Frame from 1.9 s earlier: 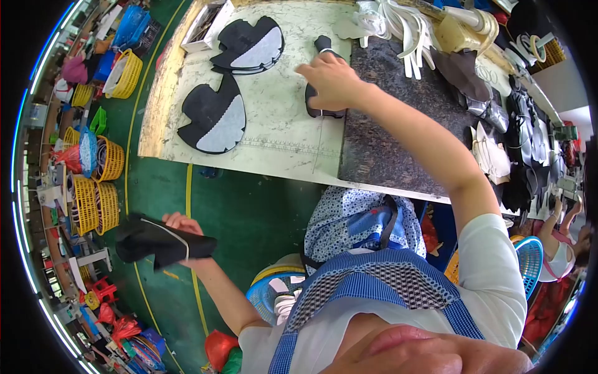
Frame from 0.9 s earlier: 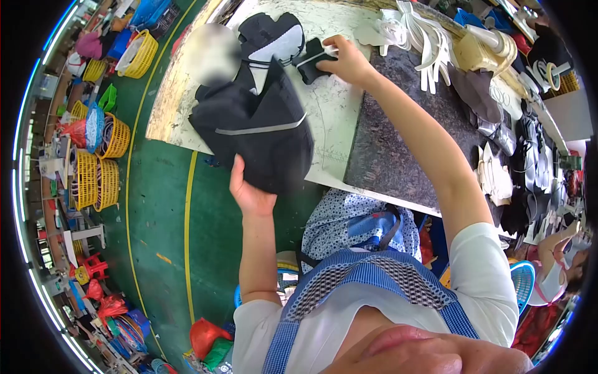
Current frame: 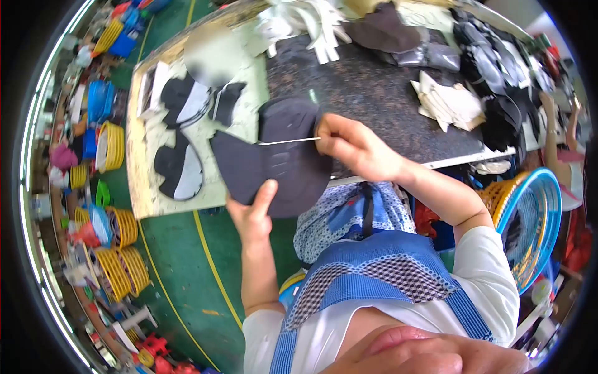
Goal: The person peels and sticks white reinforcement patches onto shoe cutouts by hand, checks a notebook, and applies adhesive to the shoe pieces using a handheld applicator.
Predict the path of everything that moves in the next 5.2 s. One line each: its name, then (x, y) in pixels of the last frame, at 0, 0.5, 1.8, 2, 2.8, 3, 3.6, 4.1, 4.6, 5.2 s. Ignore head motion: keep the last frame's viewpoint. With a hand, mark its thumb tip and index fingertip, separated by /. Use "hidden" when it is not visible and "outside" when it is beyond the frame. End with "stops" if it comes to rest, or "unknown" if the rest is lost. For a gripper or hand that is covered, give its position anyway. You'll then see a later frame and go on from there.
stack of black shoe cutouts: (278, 159) (303, 56) (308, 59) stops
white serrated patch: hidden hidden hidden hidden (415, 177) (407, 212) (419, 194) (381, 194) (382, 183) (363, 152)
tan backing paper: hidden hidden hidden hidden hidden hidden (449, 176) (459, 214) hidden hidden
left hand: (270, 181)/(246, 158) (279, 68)/(291, 58) (386, 168)/(386, 148) (438, 162)/(442, 141) (422, 166)/(414, 167) (422, 207)/(412, 200) (434, 199)/(447, 206) (364, 120)/(370, 161) (365, 187)/(346, 137) (346, 151)/(331, 149)
right hand: (318, 147)/(324, 146) (436, 18)/(433, 8) (458, 114)/(461, 109) (463, 105)/(464, 102) (433, 163)/(428, 165) (432, 204)/(430, 202) (453, 178)/(436, 178) (472, 190)/(474, 189) (408, 175)/(407, 179) (421, 134)/(433, 127)

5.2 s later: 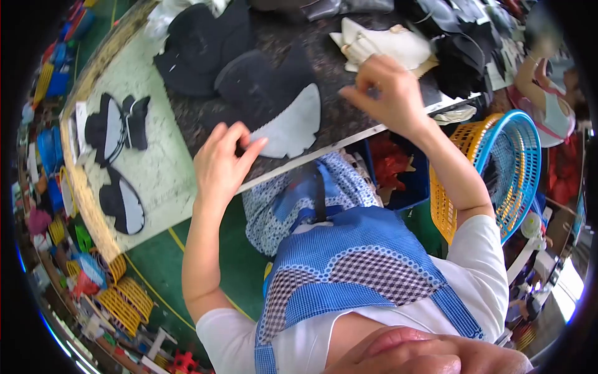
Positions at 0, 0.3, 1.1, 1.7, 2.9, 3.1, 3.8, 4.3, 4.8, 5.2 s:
white serrated patch: hidden hidden hidden hidden hidden hidden hidden (303, 23) (360, 105) (324, 105)
bunch of paper-backed patches: (374, 49) (374, 49) (394, 47) (334, 31) (377, 37) (375, 36) (383, 45) (355, 42) (389, 39) (389, 39)
pile of cream patches: (397, 45) (385, 46) (385, 4) (366, 63) stops
left hand: (259, 142)/(241, 145) (294, 106)/(284, 102) (368, 44)/(379, 35) (334, 28)/(337, 23) (206, 91)/(203, 65) (205, 86)/(203, 73) (363, 82)/(342, 58) (255, 30)/(262, 45) (307, 71)/(303, 79) (315, 95)/(325, 88)
right hand: (349, 97)/(365, 85) (402, 65)/(395, 30) (407, 7)/(413, 6) (420, 86)/(431, 56) (401, 43)/(404, 48) (402, 39)/(403, 51) (419, 54)/(420, 59) (403, 50)/(404, 33) (342, 102)/(348, 84) (360, 92)/(350, 64)

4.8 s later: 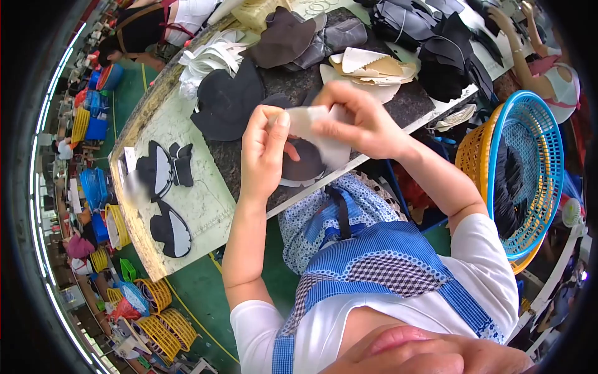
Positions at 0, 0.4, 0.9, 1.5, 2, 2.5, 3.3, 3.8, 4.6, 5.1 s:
black shoe cutout: hidden hidden hidden hidden hidden hidden hidden (219, 80) (281, 132) (281, 132)
white serrated patch: (318, 129) (305, 132) (335, 220) (352, 182) (295, 216) (327, 204) (302, 157) (330, 141) stops
white serrated patch: hidden hidden hidden hidden hidden hidden hidden hidden (306, 104) (317, 136)
tan backing paper: hidden hidden hidden (342, 137) (419, 180) hidden hidden hidden hidden hidden
left hand: (287, 114)/(289, 120) (299, 130)/(309, 123) (343, 200)/(331, 195) (356, 183)/(362, 189) (257, 188)/(284, 205) (309, 221)/(292, 182) (278, 166)/(265, 167) (203, 115)/(202, 103) (300, 109)/(312, 106) (298, 125)/(304, 126)
right hand: (316, 130)/(322, 116) (327, 120)/(320, 101) (356, 204)/(351, 214) (354, 149)/(338, 159) (427, 157)/(431, 151) (340, 204)/(333, 190) (326, 197)/(290, 163) (388, 62)/(386, 45) (323, 158)/(318, 141) (323, 125)/(335, 122)

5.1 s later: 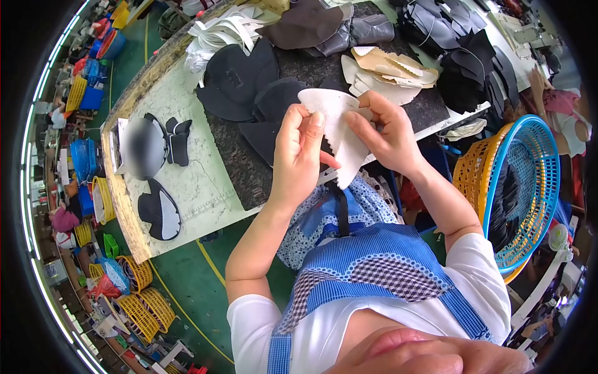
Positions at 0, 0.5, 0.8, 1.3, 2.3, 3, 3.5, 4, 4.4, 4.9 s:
black shoe cutout: hidden hidden hidden hidden hidden hidden hidden (238, 72) (289, 118) (289, 118)
white serrated patch: (340, 129) (359, 158) (352, 208) (367, 152) (335, 201) (310, 150) (311, 153) (311, 150) (311, 150) hidden
white serrated patch: hidden hidden hidden hidden hidden hidden hidden hidden (375, 62) (328, 103)
left hand: (324, 114)/(328, 116) (350, 135)/(342, 140) (369, 175)/(355, 173) (367, 172)/(372, 179) (314, 221)/(305, 178) (292, 161)/(279, 151) (295, 177)/(280, 152) (214, 89)/(213, 84) (313, 172)/(303, 154) (330, 99)/(336, 94)
right hand: (347, 118)/(359, 117) (362, 127)/(353, 128) (380, 183)/(381, 190) (374, 145)/(356, 150) (348, 206)/(342, 195) (319, 152)/(341, 144) (335, 182)/(311, 139) (410, 66)/(414, 50) (391, 78)/(386, 67) (346, 156)/(343, 119)

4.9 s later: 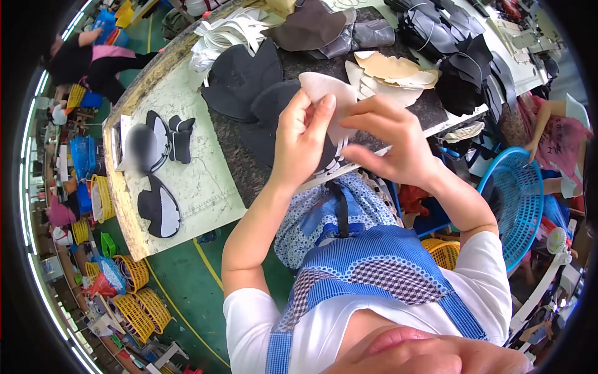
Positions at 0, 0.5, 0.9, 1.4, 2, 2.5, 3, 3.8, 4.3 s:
white serrated patch: (332, 101) (357, 142) (376, 169) (397, 186) (343, 179) (345, 208) (307, 147) (302, 146) (316, 146)
left hand: (334, 97)/(339, 93) (355, 135)/(347, 141) (361, 166)/(375, 155) (405, 266)/(382, 254) (330, 159)/(345, 161) (322, 223)/(328, 228) (284, 154)/(273, 141) (324, 193)/(309, 150) (322, 196)/(309, 149)
right hand: (349, 153)/(346, 116) (371, 129)/(365, 133) (382, 149)/(379, 160) (403, 117)/(390, 130) (349, 189)/(349, 174) (354, 210)/(362, 194) (321, 142)/(332, 128) (315, 153)/(325, 146) (341, 122)/(358, 110)

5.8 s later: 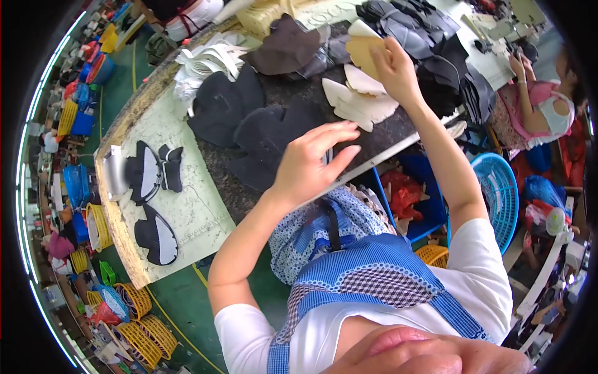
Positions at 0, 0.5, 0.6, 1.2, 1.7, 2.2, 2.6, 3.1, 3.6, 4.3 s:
white serrated patch: (365, 49) (308, 111) (307, 123) (318, 209) (351, 180) (334, 213) (284, 221) (274, 239) (291, 233) (321, 229)
left hand: (354, 152)/(355, 133) (324, 122)/(302, 107) (318, 133)/(300, 121) (326, 188)/(312, 187) (346, 202)/(364, 192) (239, 196)/(270, 218) (213, 186)/(256, 202) (192, 194)/(234, 210) (201, 203)/(244, 213) (328, 224)/(319, 195)
right hand: (370, 51)/(379, 53) (312, 116)/(317, 103) (314, 122)/(326, 116) (339, 181)/(338, 186) (364, 144)/(340, 155) (425, 139)/(420, 142) (334, 206)/(327, 201) (314, 223)/(309, 227) (326, 203)/(309, 200) (332, 236)/(336, 234)

